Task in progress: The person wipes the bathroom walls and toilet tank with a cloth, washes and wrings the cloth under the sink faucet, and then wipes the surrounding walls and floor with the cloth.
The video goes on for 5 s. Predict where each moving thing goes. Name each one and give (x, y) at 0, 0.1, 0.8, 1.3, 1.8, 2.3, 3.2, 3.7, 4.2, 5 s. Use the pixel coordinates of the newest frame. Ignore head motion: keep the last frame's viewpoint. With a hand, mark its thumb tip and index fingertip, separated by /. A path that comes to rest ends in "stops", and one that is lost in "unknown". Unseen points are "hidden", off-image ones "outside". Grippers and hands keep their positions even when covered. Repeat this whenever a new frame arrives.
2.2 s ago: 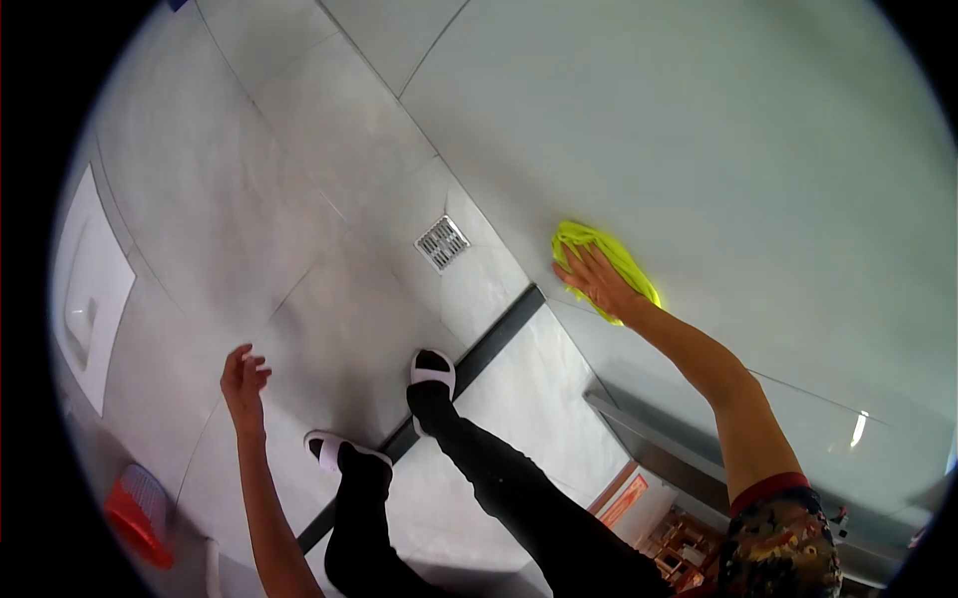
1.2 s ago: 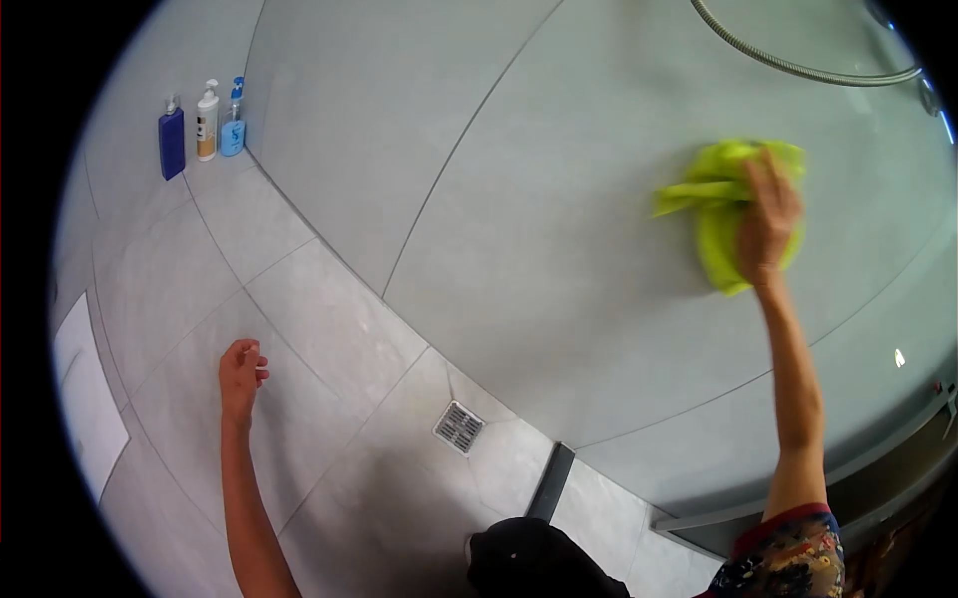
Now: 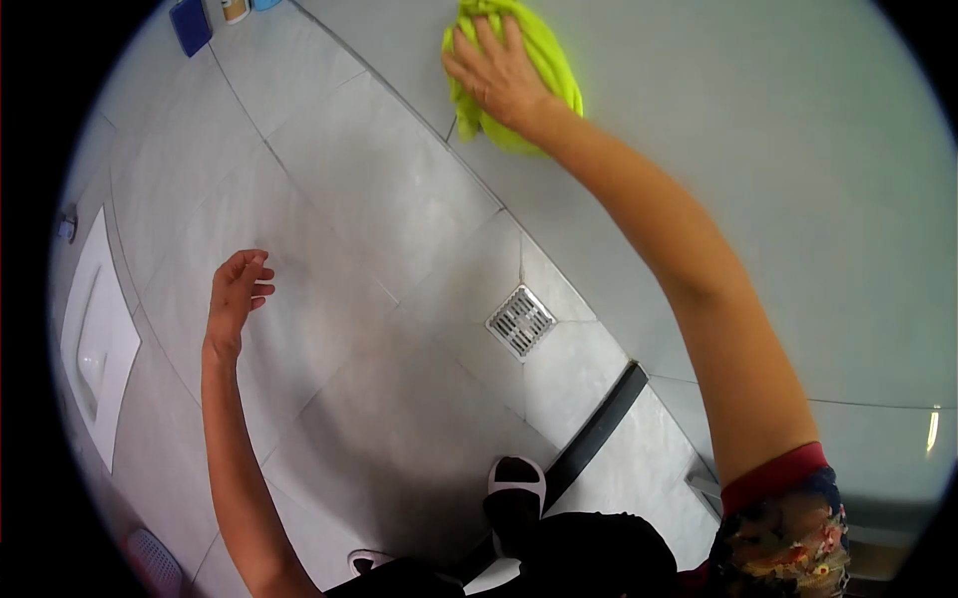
neon yellow-green cloth: (521, 72) (518, 120) (707, 396) (819, 373) (745, 339) (685, 390) (850, 425) (749, 417) (712, 409) (683, 486)
left hand: (260, 253)/(268, 257) (264, 254)/(273, 259) (274, 271)/(278, 271) (250, 280)/(259, 274) (307, 257)/(307, 250) (238, 290)/(243, 286) (303, 263)/(307, 256) (324, 261)/(324, 261) (336, 259)/(335, 256) (608, 385)/(591, 376)
right hand: (477, 76)/(453, 49) (485, 130)/(461, 108) (680, 405)/(669, 391) (797, 392)/(789, 378) (711, 356)/(720, 332) (670, 399)/(660, 392) (847, 426)/(874, 418) (752, 416)/(772, 433) (728, 413)/(724, 425) (685, 476)/(681, 459)

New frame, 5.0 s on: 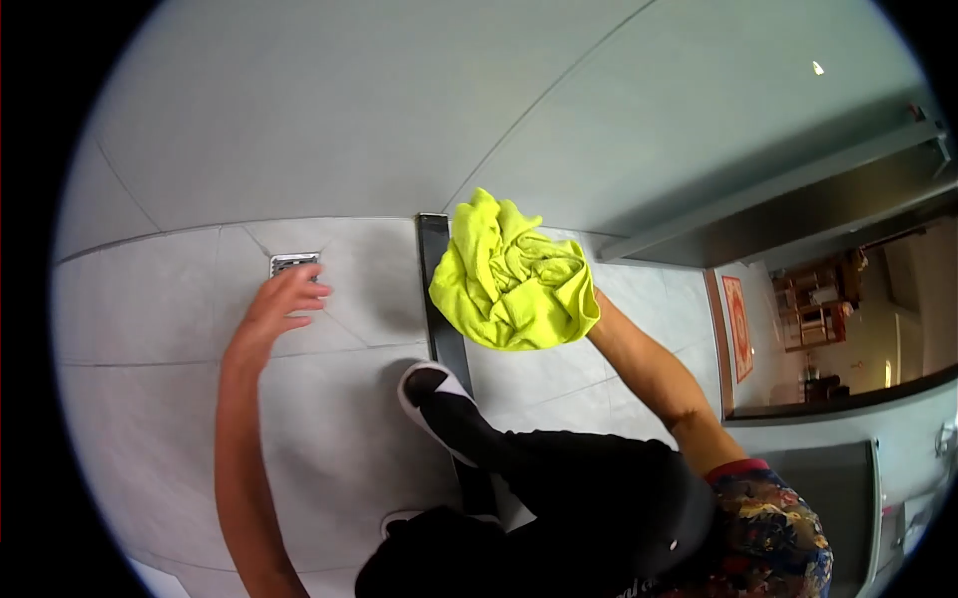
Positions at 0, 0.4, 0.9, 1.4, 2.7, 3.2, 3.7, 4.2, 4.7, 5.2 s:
neon yellow-green cloth: (512, 280) (462, 304) (479, 315) (568, 245) (743, 201) (630, 267) (835, 222) (695, 246) (677, 252) (585, 127)
left hand: (301, 269)/(315, 272) (422, 300)/(427, 274) (486, 304)/(472, 276) (580, 218)/(568, 204) (625, 222)/(613, 237) (603, 217)/(589, 234) (596, 232)/(592, 247) (586, 243)/(577, 258) (553, 220)/(541, 234) (459, 221)/(459, 237)
right hand: (497, 269)/(485, 257) (492, 284)/(472, 291) (601, 295)/(579, 285) (595, 248)/(570, 237) (740, 207)/(751, 187) (629, 268)/(626, 256) (840, 223)/(846, 218) (713, 240)/(707, 242) (710, 232)/(700, 223) (564, 126)/(567, 112)

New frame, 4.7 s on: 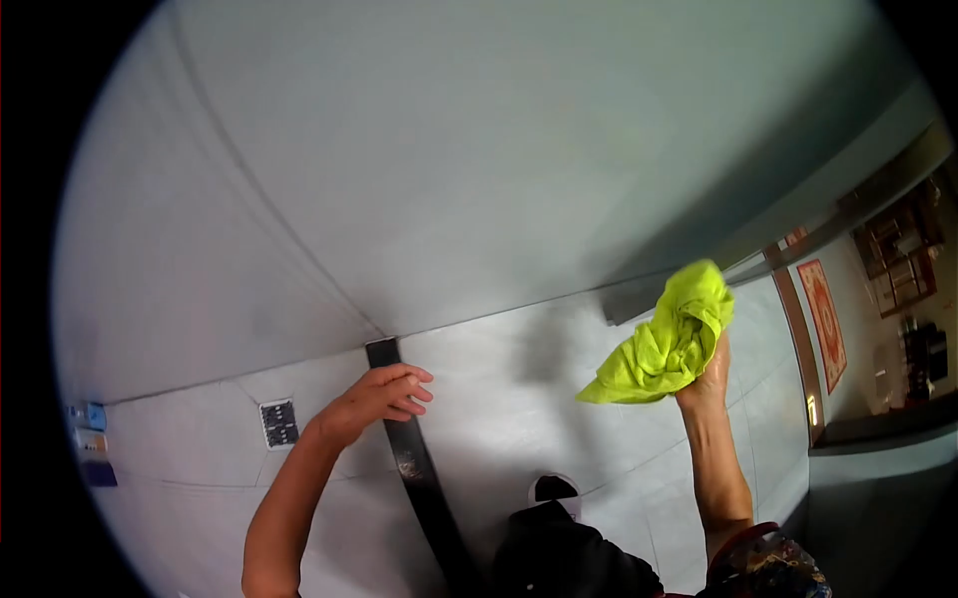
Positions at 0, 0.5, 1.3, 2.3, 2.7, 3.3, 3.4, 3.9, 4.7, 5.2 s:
neon yellow-green cloth: (671, 338) (401, 242) (499, 313) (480, 336) (511, 350) (511, 350) (511, 350) (511, 350) (501, 350) (588, 394)
dark glass door with gray frame: (816, 224) (816, 224) (816, 224) (816, 224) (817, 218) (860, 273) (879, 287) (899, 343) (854, 361) (854, 361)
left hand: (418, 378)/(429, 383) (316, 406)/(338, 409) (225, 410)/(250, 406) (246, 386)/(266, 385) (254, 374)/(275, 374) (278, 361)/(297, 362) (284, 359)/(303, 359) (288, 365)/(306, 367) (309, 368)/(325, 373) (306, 371)/(321, 375)
right hand: (715, 303)/(698, 287) (359, 266)/(337, 256) (470, 353)/(458, 349) (477, 357)/(455, 342) (626, 303)/(624, 288) (699, 370)/(699, 367) (716, 403)/(714, 394) (764, 480)/(764, 470) (515, 372)/(509, 336) (580, 407)/(574, 378)

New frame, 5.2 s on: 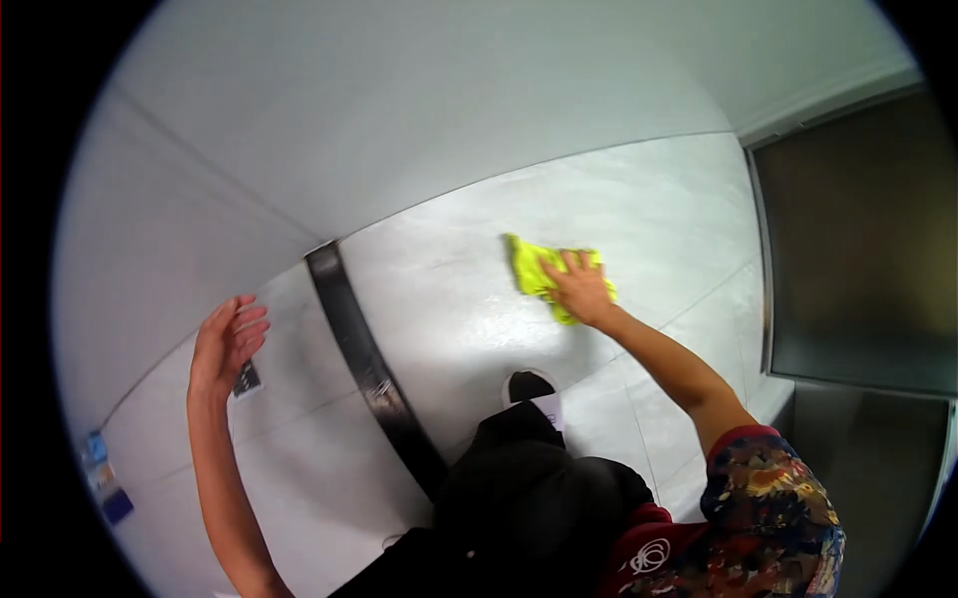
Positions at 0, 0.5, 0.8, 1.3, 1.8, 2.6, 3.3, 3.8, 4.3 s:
neon yellow-green cloth: (557, 277) (415, 331) (420, 330) (401, 250) (603, 209) (690, 356) (690, 356) (645, 333) (738, 314)
left hand: (231, 297)/(251, 298) (201, 301)/(222, 299) (205, 308)/(225, 305) (188, 322)/(207, 316) (194, 318)/(213, 312) (447, 175)/(443, 175) (523, 206)/(512, 208) (525, 214)/(523, 217) (524, 212)/(525, 214)
right hand: (549, 291)/(538, 258) (430, 350)/(402, 343) (408, 362)/(389, 362) (383, 251)/(359, 238) (606, 210)/(595, 187) (684, 359)/(703, 340) (682, 360)/(703, 341) (654, 328)/(660, 313) (752, 309)/(751, 286)

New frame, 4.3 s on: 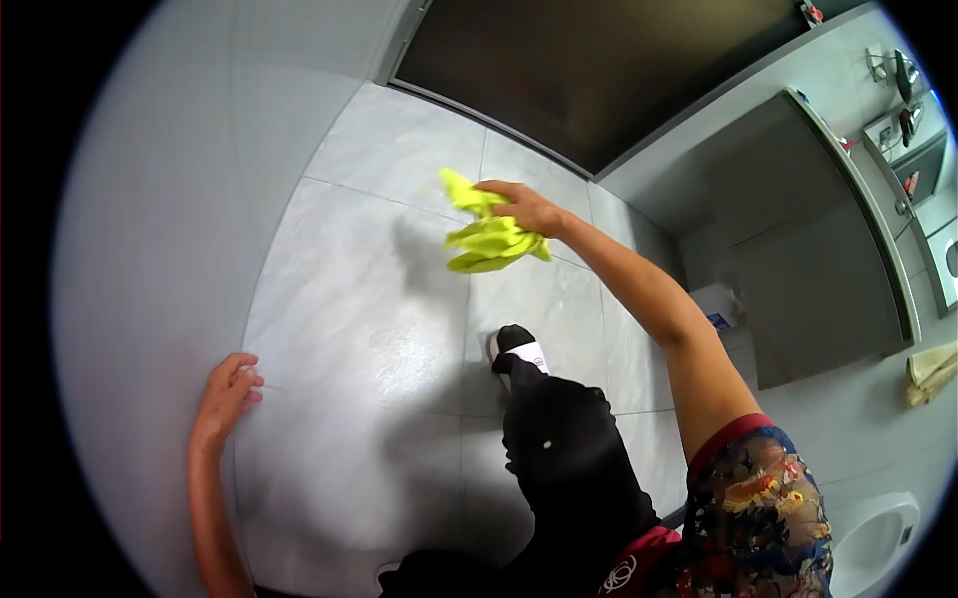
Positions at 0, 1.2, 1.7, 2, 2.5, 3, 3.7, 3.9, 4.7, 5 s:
neon yellow-green cloth: (491, 229) (575, 213) (477, 188) (615, 212) (611, 205) (589, 200) (602, 203) (604, 204) stops
right hand: (492, 217)/(475, 199) (565, 207)/(575, 198) (478, 191)/(472, 171) (622, 206)/(626, 199) (615, 193)/(616, 191) (594, 193)/(594, 183) (604, 193)/(610, 186) (603, 192)/(620, 186) (601, 195)/(616, 188) (599, 194)/(607, 188)

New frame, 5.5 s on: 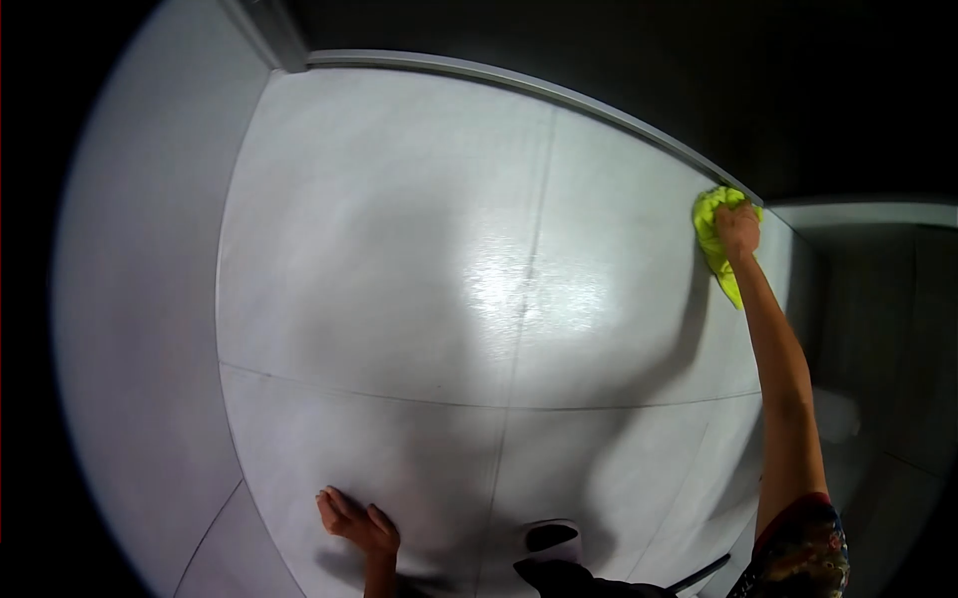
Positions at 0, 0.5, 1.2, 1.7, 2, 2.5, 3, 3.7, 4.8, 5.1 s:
neon yellow-green cloth: (723, 235) (413, 128) (407, 90) (713, 210) (744, 245) (650, 195) (318, 112) (292, 117) (491, 195) (313, 130)
left hand: (369, 506)/(331, 490) (366, 508)/(328, 492) (366, 509)/(327, 493) (373, 506)/(331, 492) (367, 508)/(326, 492) (346, 518)/(309, 501) stops
right hand: (715, 202)/(727, 210) (386, 124)/(387, 90) (395, 82)/(364, 54) (723, 199)/(714, 162) (755, 241)/(762, 203) (639, 163)/(659, 156) (295, 93)/(306, 62) (262, 113)/(254, 81) (435, 159)/(512, 117) (276, 135)/(295, 81)

